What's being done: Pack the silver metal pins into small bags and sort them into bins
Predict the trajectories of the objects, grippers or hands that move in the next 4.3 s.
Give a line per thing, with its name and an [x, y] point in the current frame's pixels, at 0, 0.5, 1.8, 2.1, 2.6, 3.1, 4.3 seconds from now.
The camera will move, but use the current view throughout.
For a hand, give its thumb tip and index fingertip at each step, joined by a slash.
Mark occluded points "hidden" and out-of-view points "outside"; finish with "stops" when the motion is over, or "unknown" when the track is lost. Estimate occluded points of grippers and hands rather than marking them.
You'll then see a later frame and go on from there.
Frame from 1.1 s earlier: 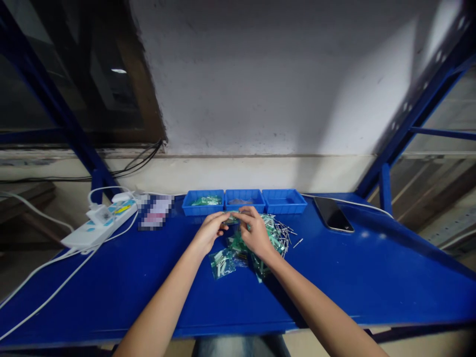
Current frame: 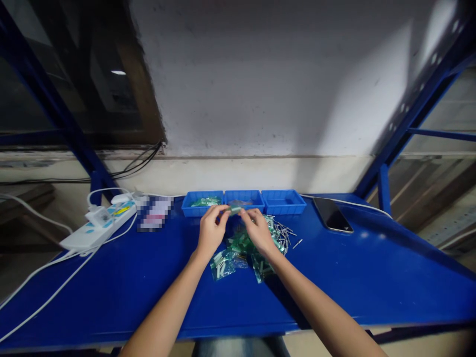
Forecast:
left hand: [229, 212]/[231, 210] [223, 206]/[231, 218] [228, 215]/[230, 212] [232, 215]/[231, 211] [231, 218]/[237, 217] [229, 212]/[227, 213] [236, 222]/[241, 219]
right hand: [242, 211]/[238, 217] [238, 218]/[232, 211] [248, 222]/[235, 210] [249, 220]/[238, 210] [247, 208]/[244, 219] [241, 225]/[232, 217] [244, 209]/[241, 222]

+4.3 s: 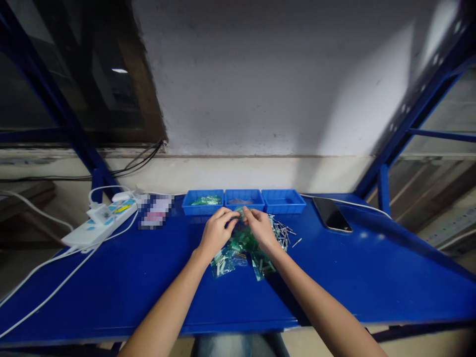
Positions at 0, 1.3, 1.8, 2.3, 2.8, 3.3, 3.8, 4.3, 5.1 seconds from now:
small clear bag of pins: hidden hidden hidden [238, 215] [230, 216] [229, 212] [235, 218] [231, 216] [235, 213]
small green bag of pins: hidden [239, 244] [224, 234] [221, 233] stops
left hand: [237, 220]/[242, 217] [239, 239]/[235, 235] [220, 225]/[225, 221] [218, 209]/[222, 222] [226, 215]/[228, 213] [223, 213]/[222, 207] [230, 220]/[235, 223] [225, 210]/[229, 226] [234, 223]/[238, 223]
right hand: [245, 208]/[242, 220] [246, 217]/[242, 216] [241, 232]/[239, 226] [245, 210]/[239, 212] [238, 219]/[231, 218] [238, 212]/[237, 210] [240, 213]/[243, 208] [239, 219]/[235, 215] [239, 214]/[235, 218]

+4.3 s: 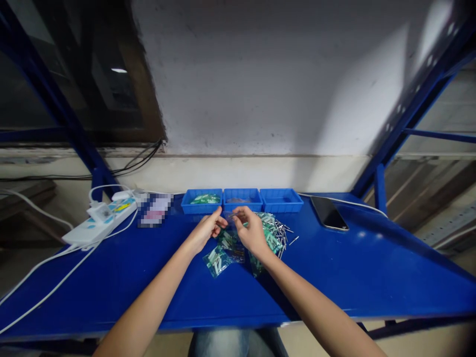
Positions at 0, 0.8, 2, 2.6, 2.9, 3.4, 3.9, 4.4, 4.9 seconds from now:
small clear bag of pins: [228, 214] [233, 211] [228, 215] [234, 216] [232, 216] [196, 189] [204, 193] [209, 196] [242, 194]
left hand: [223, 208]/[226, 224] [232, 221]/[236, 221] [225, 209]/[228, 215] [228, 219]/[234, 219] [229, 223]/[236, 219] [193, 192]/[194, 189] [223, 218]/[224, 214] [217, 195]/[211, 193] [239, 195]/[243, 192]
right hand: [236, 217]/[232, 213] [237, 212]/[233, 216] [236, 218]/[228, 212] [236, 209]/[232, 217] [238, 215]/[231, 211] [244, 212]/[241, 211] [248, 208]/[248, 211] [255, 204]/[255, 207] [252, 208]/[251, 210]

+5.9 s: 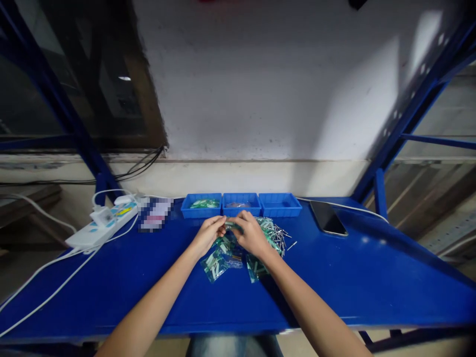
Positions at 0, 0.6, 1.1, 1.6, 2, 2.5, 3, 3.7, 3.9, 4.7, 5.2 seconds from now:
small green bag of pins: [230, 226] [235, 215] [228, 218] [237, 215] [228, 215] [229, 216] [207, 202] [203, 202] stops
small green bag of pins: [215, 233] [215, 233] [215, 233] [215, 233] [215, 233] [215, 233] [215, 233] [217, 217] [228, 216] [228, 216] [225, 213]
left hand: [227, 217]/[229, 222] [228, 221]/[234, 216] [222, 211]/[229, 218] [235, 224]/[238, 220] [226, 216]/[227, 215] [226, 215]/[233, 222] [210, 202]/[210, 194] [210, 212]/[215, 212] [223, 217]/[229, 217] [225, 219]/[225, 217] [219, 210]/[228, 221]
right hand: [234, 229]/[227, 221] [237, 217]/[238, 217] [238, 223]/[227, 217] [241, 212]/[237, 219] [238, 223]/[228, 220] [239, 219]/[231, 214] [244, 219]/[235, 210] [230, 223]/[228, 228] [236, 213]/[231, 224] [238, 221]/[231, 219] [238, 220]/[229, 214]

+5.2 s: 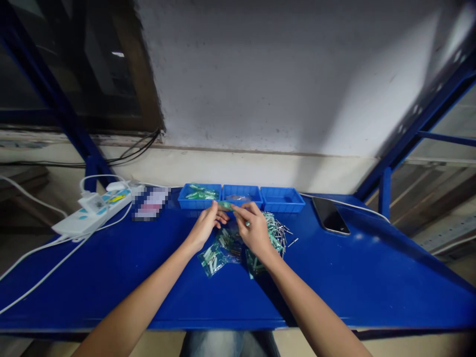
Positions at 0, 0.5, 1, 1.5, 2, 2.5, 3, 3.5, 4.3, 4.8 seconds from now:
small green bag of pins: [225, 206] [235, 205] [224, 209] [193, 173] [201, 192] stops
small clear bag of pins: hidden hidden hidden hidden hidden hidden [239, 223] [233, 211] [233, 209] [237, 209]
left hand: [218, 203]/[228, 214] [227, 217]/[231, 217] [221, 204]/[223, 210] [198, 183]/[202, 180] [227, 209]/[229, 205] [222, 210]/[217, 195] [235, 221]/[235, 217] [228, 204]/[234, 208] [227, 202]/[236, 215] [231, 213]/[236, 210]
right hand: [239, 214]/[230, 207] [237, 209]/[231, 209] [233, 218]/[224, 206] [240, 212]/[235, 203] [241, 221]/[242, 212] [246, 216]/[245, 217] [242, 217]/[242, 218] [239, 213]/[233, 210] [243, 210]/[235, 207] [242, 206]/[238, 213]

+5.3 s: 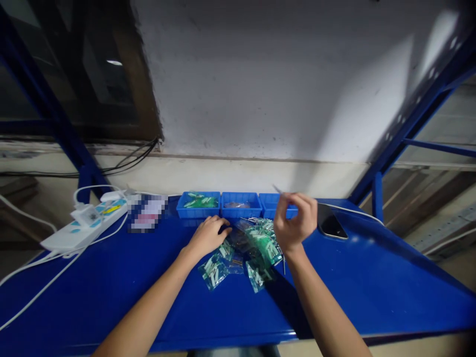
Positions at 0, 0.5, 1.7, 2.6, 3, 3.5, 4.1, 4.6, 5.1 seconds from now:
small clear bag of pins: hidden hidden [230, 216] [229, 215] [240, 214] [282, 195] hidden hidden hidden
small clear bag of pins: hidden hidden hidden hidden hidden hidden [236, 229] [243, 210] [235, 216]
left hand: [231, 228]/[230, 227] [230, 228]/[231, 230] [229, 214]/[234, 222] [225, 210]/[231, 217] [231, 218]/[235, 215] [235, 227]/[239, 219] [230, 229]/[233, 226] [229, 222]/[232, 224] [231, 219]/[233, 218]
right hand: [280, 199]/[278, 193] [241, 227]/[244, 226] [238, 220]/[231, 216] [240, 222]/[231, 213] [243, 211]/[234, 221] [277, 199]/[277, 194] [239, 226]/[238, 228] [248, 211]/[243, 210] [240, 216]/[235, 218]

